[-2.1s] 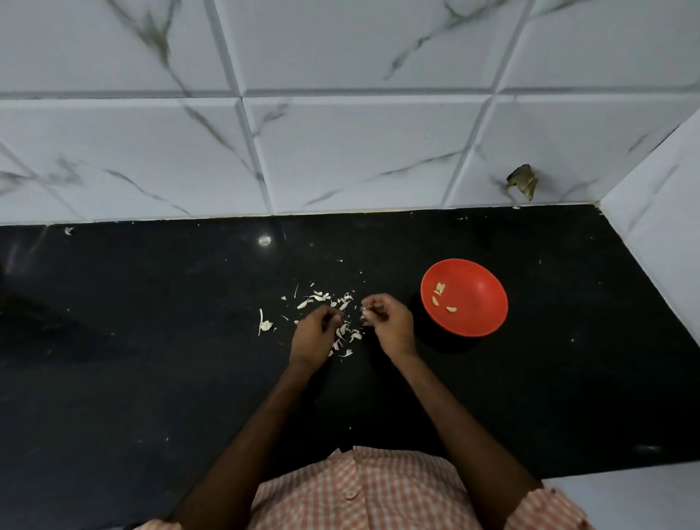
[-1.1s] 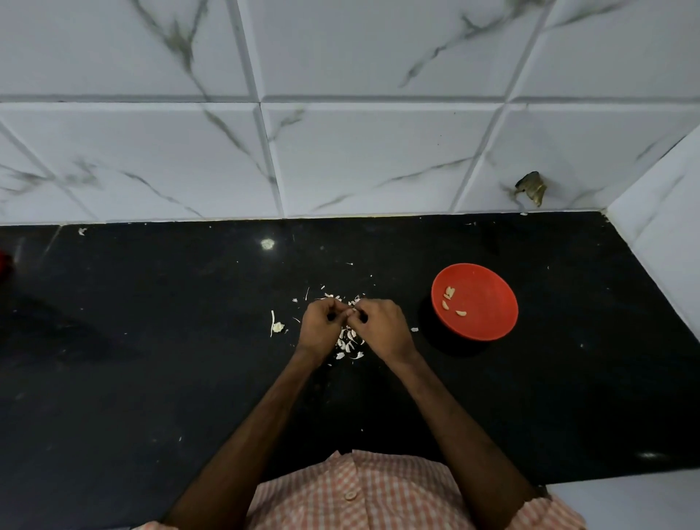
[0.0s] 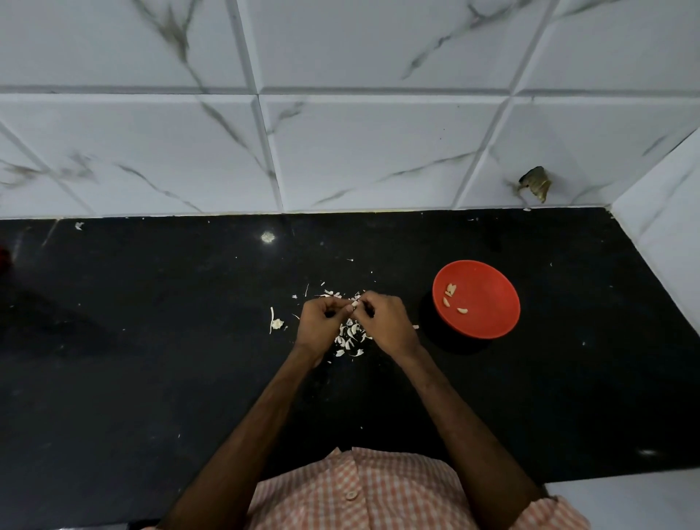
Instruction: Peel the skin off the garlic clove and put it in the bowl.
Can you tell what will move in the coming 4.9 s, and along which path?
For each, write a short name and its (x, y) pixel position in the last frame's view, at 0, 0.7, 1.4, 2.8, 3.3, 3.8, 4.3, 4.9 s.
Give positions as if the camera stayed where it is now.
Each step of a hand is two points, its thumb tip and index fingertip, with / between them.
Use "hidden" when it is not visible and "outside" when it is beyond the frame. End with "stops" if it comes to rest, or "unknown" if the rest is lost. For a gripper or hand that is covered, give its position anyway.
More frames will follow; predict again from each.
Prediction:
small garlic clove: (355, 303) (352, 298) (355, 297) (350, 300) (353, 302) (358, 297) (344, 291) (342, 287)
left hand: (351, 310)/(355, 306) (347, 304)/(350, 299) (351, 304)/(354, 301) (348, 300)/(344, 304) (349, 297)/(348, 299) (352, 298)/(353, 297) (336, 289)/(335, 294) (335, 285)/(340, 292)
right hand: (354, 305)/(360, 312) (360, 295)/(357, 297) (361, 295)/(359, 296) (356, 299)/(351, 299) (358, 293)/(355, 297) (362, 286)/(359, 285) (350, 293)/(349, 289) (343, 289)/(348, 293)

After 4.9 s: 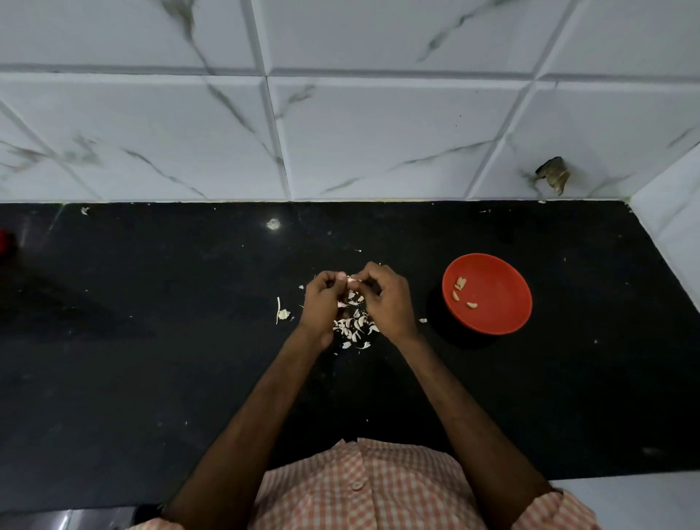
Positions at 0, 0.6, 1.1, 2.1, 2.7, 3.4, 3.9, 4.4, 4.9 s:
small garlic clove: (351, 280) (355, 272) (347, 273) (360, 268) (357, 275) (359, 270) stops
left hand: (343, 277)/(348, 285) (349, 271)/(353, 276) (338, 270)/(355, 278) (348, 277)/(344, 279) (346, 273)/(354, 273) (350, 270)/(350, 273) (352, 276)/(351, 277) (347, 272)/(344, 272) (353, 273)/(350, 267)
right hand: (352, 281)/(357, 286) (361, 258)/(357, 287) (351, 276)/(350, 272) (366, 267)/(360, 271) (363, 273)/(360, 283) (362, 277)/(361, 275) (359, 279)/(358, 287) (370, 269)/(365, 268) (361, 274)/(362, 274)

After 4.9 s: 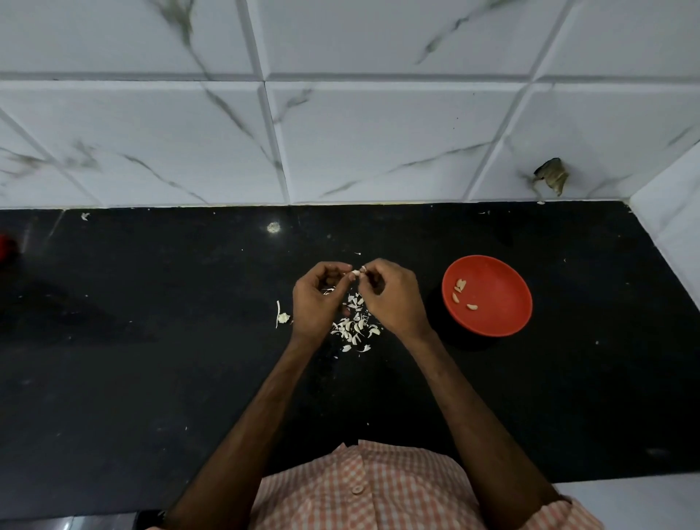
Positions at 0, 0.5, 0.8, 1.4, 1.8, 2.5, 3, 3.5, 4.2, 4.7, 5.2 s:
small garlic clove: (355, 272) (355, 273) (353, 274) (351, 267) (357, 272) (353, 267) (371, 279) hidden hidden hidden (372, 285)
left hand: (352, 276)/(349, 270) (351, 272)/(353, 269) (347, 274)/(350, 269) (347, 274)/(348, 267) (354, 279)/(353, 275) (350, 262)/(364, 277) (366, 283)/(378, 282) (348, 274)/(355, 282) (297, 272)/(339, 277) (305, 269)/(336, 268) (372, 293)/(375, 275)
right hand: (361, 276)/(362, 277) (357, 278)/(362, 281) (359, 275)/(360, 279) (362, 263)/(359, 266) (359, 272)/(358, 276) (369, 252)/(349, 260) (397, 248)/(358, 245) (366, 259)/(375, 291) (356, 311)/(322, 266) (372, 292)/(354, 259) (384, 255)/(363, 242)

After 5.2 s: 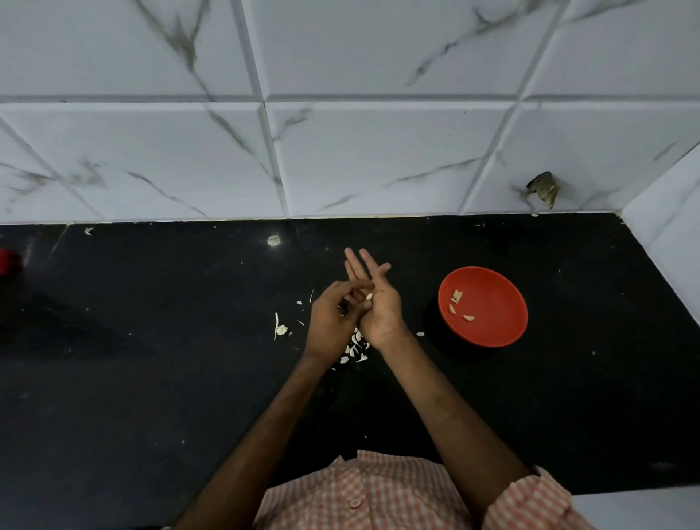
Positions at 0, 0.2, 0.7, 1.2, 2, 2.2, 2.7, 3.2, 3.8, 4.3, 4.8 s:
small garlic clove: (369, 296) (356, 289) (348, 282) (348, 285) (343, 276) (342, 276) (338, 277) hidden hidden (338, 285) (336, 285)
left hand: (368, 304)/(371, 286) (350, 293)/(351, 289) (340, 285)/(339, 284) (341, 288)/(341, 283) (338, 284)/(340, 283) (335, 283)/(340, 283) (329, 279)/(333, 283) (337, 284)/(334, 292) (333, 282)/(331, 290) (333, 283)/(335, 286) (331, 283)/(335, 279)
right hand: (380, 267)/(360, 254) (375, 265)/(355, 259) (355, 283)/(350, 287) (354, 287)/(352, 287) (353, 278)/(347, 281) (350, 278)/(346, 282) (358, 277)/(357, 272) (344, 287)/(345, 288) (337, 286)/(337, 292) (338, 288)/(340, 294) (340, 290)/(343, 295)

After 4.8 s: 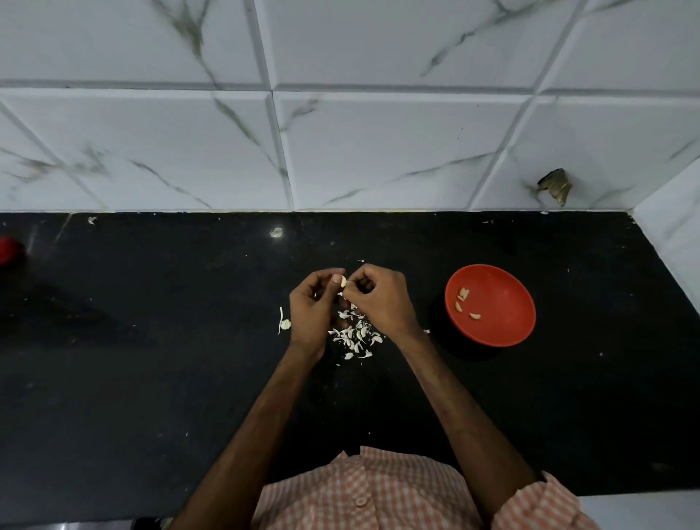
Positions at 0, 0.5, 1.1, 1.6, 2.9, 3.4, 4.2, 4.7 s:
small garlic clove: (343, 281) (342, 277) (335, 273) (341, 279) (335, 271) stops
left hand: (338, 279)/(342, 275) (339, 283)/(345, 277) (330, 275)/(336, 275) (340, 279)/(342, 280) (332, 273)/(339, 267) (330, 274)/(338, 267) (327, 272)/(328, 269) (330, 275)/(331, 276)
right hand: (347, 286)/(350, 291) (347, 283)/(350, 288) (359, 274)/(350, 270) (345, 278)/(349, 279) (346, 271)/(342, 273) (367, 281)/(359, 277) (351, 281)/(354, 276) (342, 276)/(340, 270)

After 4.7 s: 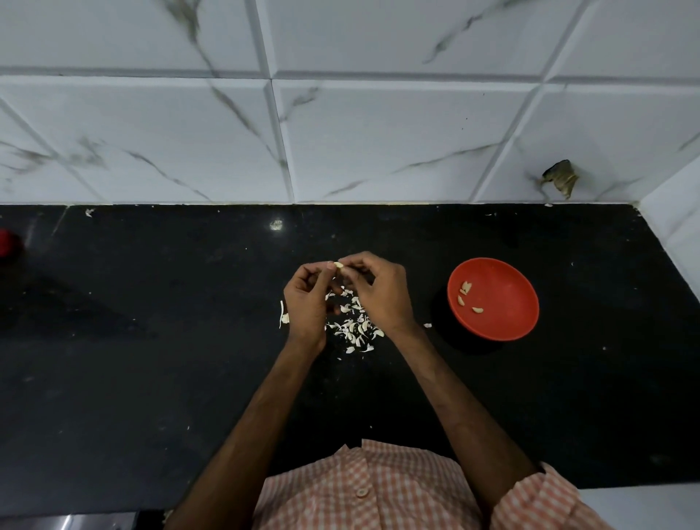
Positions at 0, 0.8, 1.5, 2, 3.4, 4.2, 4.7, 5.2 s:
small garlic clove: (338, 264) (353, 257) (465, 290) hidden (463, 306) stops
small garlic clove: hidden hidden hidden hidden (356, 266) (338, 218) (340, 208) (349, 216)
left hand: (331, 269)/(333, 270) (342, 254)/(346, 264) (404, 259)/(400, 292) (366, 316)/(367, 308) (352, 270)/(355, 281) (331, 221)/(335, 235) (333, 215)/(333, 231) (345, 219)/(345, 235)
right hand: (344, 270)/(341, 264) (356, 255)/(350, 260) (453, 283)/(455, 279) (449, 291)/(442, 279) (365, 270)/(362, 266) (344, 218)/(339, 222) (350, 214)/(344, 209) (354, 212)/(355, 216)

